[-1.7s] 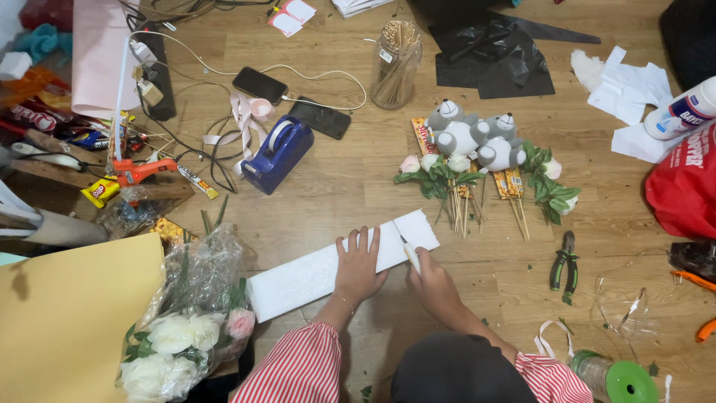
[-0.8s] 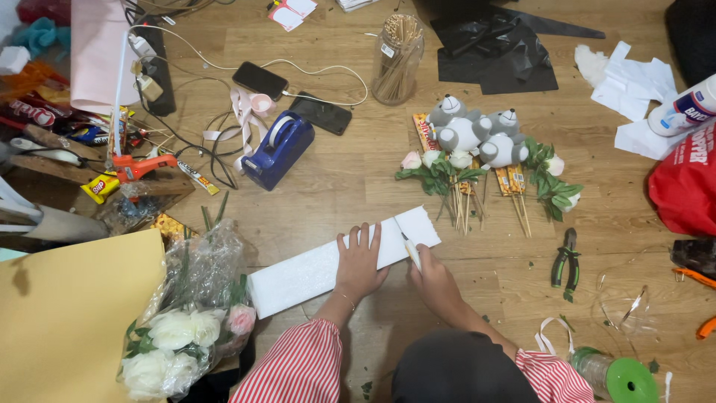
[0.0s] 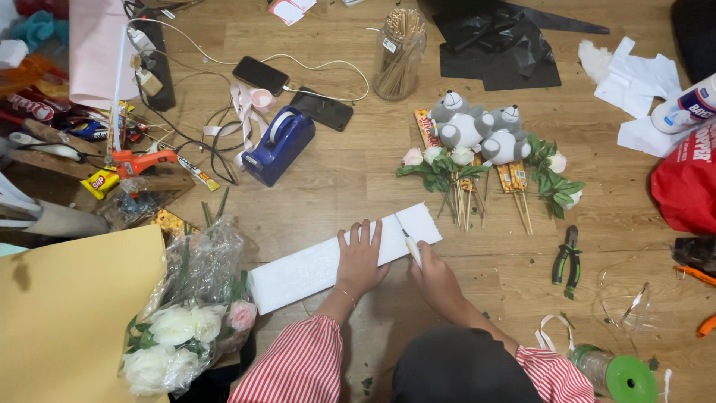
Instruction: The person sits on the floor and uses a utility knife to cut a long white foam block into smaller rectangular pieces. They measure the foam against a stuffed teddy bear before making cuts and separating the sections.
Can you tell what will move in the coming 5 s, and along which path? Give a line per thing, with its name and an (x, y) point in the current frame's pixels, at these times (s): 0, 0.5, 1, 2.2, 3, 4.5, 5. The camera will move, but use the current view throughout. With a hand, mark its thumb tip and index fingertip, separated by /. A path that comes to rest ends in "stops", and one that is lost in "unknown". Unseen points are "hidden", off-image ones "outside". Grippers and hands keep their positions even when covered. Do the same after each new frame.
left hand: (391, 261)/(380, 223) (391, 262)/(379, 223) (391, 262)/(379, 223) (392, 267)/(389, 222) (397, 264)/(395, 218) stops

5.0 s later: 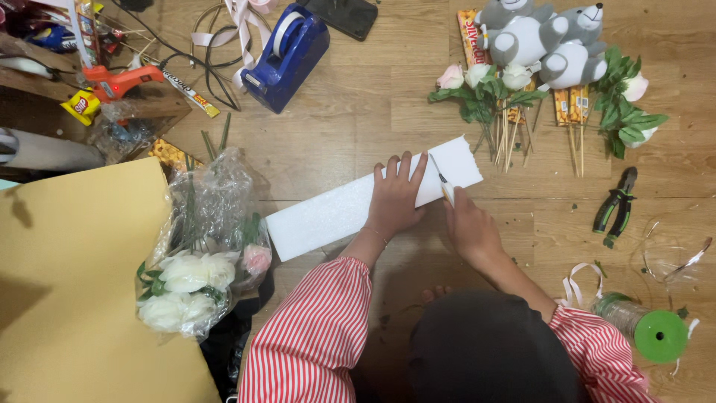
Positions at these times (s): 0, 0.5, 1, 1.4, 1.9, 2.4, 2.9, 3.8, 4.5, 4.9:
white utility knife: (447, 190) (450, 196) (456, 208) (460, 214) (465, 225) (474, 241) (423, 202) (459, 182) (453, 183) (452, 183)
left hand: (419, 206)/(426, 154) (419, 205)/(426, 155) (418, 207)/(426, 156) (418, 205)/(427, 155) (418, 208)/(436, 159) (421, 210)/(432, 154) (401, 224)/(388, 162) (396, 215)/(385, 164) (395, 216)/(385, 163) (417, 209)/(420, 155)
right hand: (447, 205)/(453, 196) (451, 211)/(457, 202) (455, 228)/(463, 213) (460, 235)/(469, 219) (465, 244)/(474, 228) (470, 260)/(479, 244) (425, 218)/(432, 209) (456, 197)/(469, 187) (451, 197)/(461, 186) (452, 196)/(460, 185)

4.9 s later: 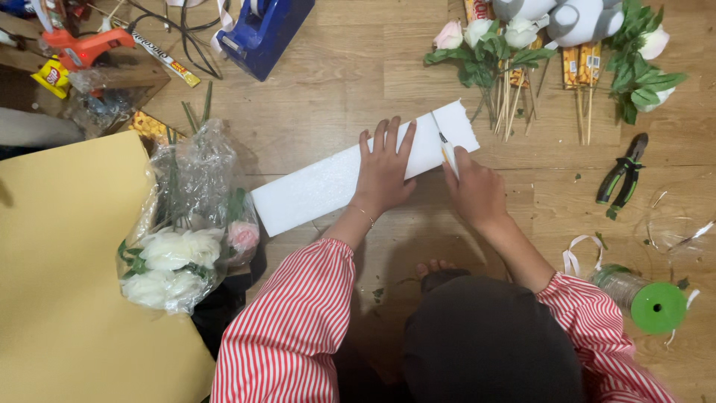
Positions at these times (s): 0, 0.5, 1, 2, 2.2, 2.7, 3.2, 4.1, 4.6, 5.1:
white utility knife: (447, 152) (449, 152) (452, 159) (479, 207) (456, 184) (428, 164) (423, 164) stops
left hand: (410, 180)/(412, 122) (420, 177)/(427, 120) (421, 175)/(427, 119) (420, 180)/(420, 117) (412, 185)/(402, 117) (401, 183)/(387, 126) stops
right hand: (447, 166)/(456, 155) (446, 168)/(455, 155) (450, 176)/(459, 162) (480, 228)/(488, 212) (452, 205)/(462, 193) (427, 181)/(435, 167) stops

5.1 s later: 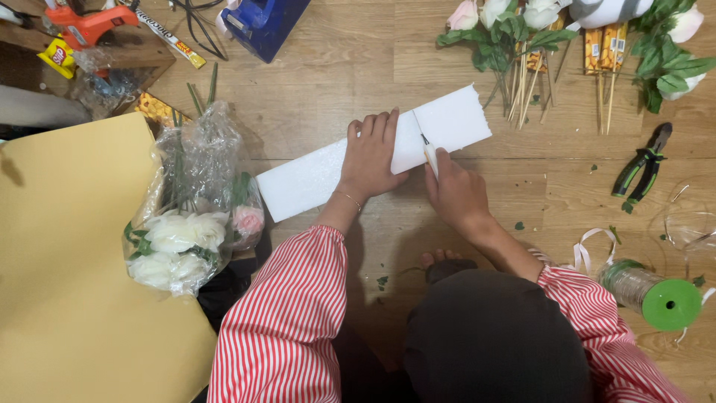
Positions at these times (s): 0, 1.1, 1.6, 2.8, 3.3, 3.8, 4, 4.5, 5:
white utility knife: (430, 153) (435, 164) (448, 187) (488, 150) (485, 151) (481, 152) stops
right hand: (429, 168)/(438, 156) (435, 185)/(447, 174) (447, 207)/(459, 199) (484, 168)/(495, 155) (481, 169)/(491, 155) (476, 169)/(487, 156) stops

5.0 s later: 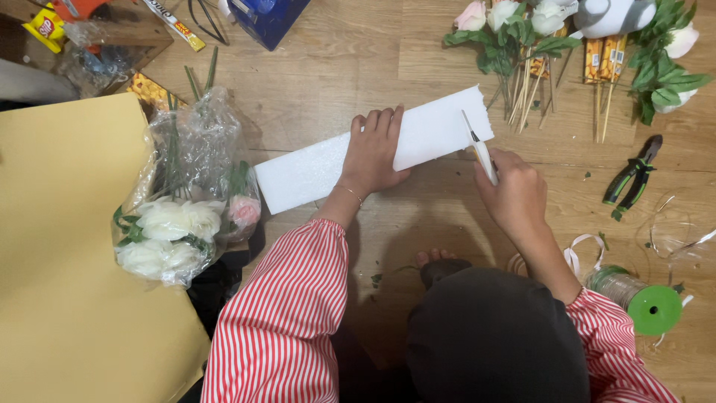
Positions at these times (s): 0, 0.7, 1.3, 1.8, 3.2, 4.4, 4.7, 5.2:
white utility knife: (481, 150) (482, 150) (490, 141) (495, 147) (489, 151) (501, 163) (466, 151) (458, 143)
right hand: (475, 169)/(487, 156) (477, 168)/(488, 158) (485, 157)/(496, 146) (490, 167)/(502, 155) (482, 169)/(496, 157) (494, 178)/(503, 172) (460, 166)/(471, 163) (452, 154)/(463, 144)

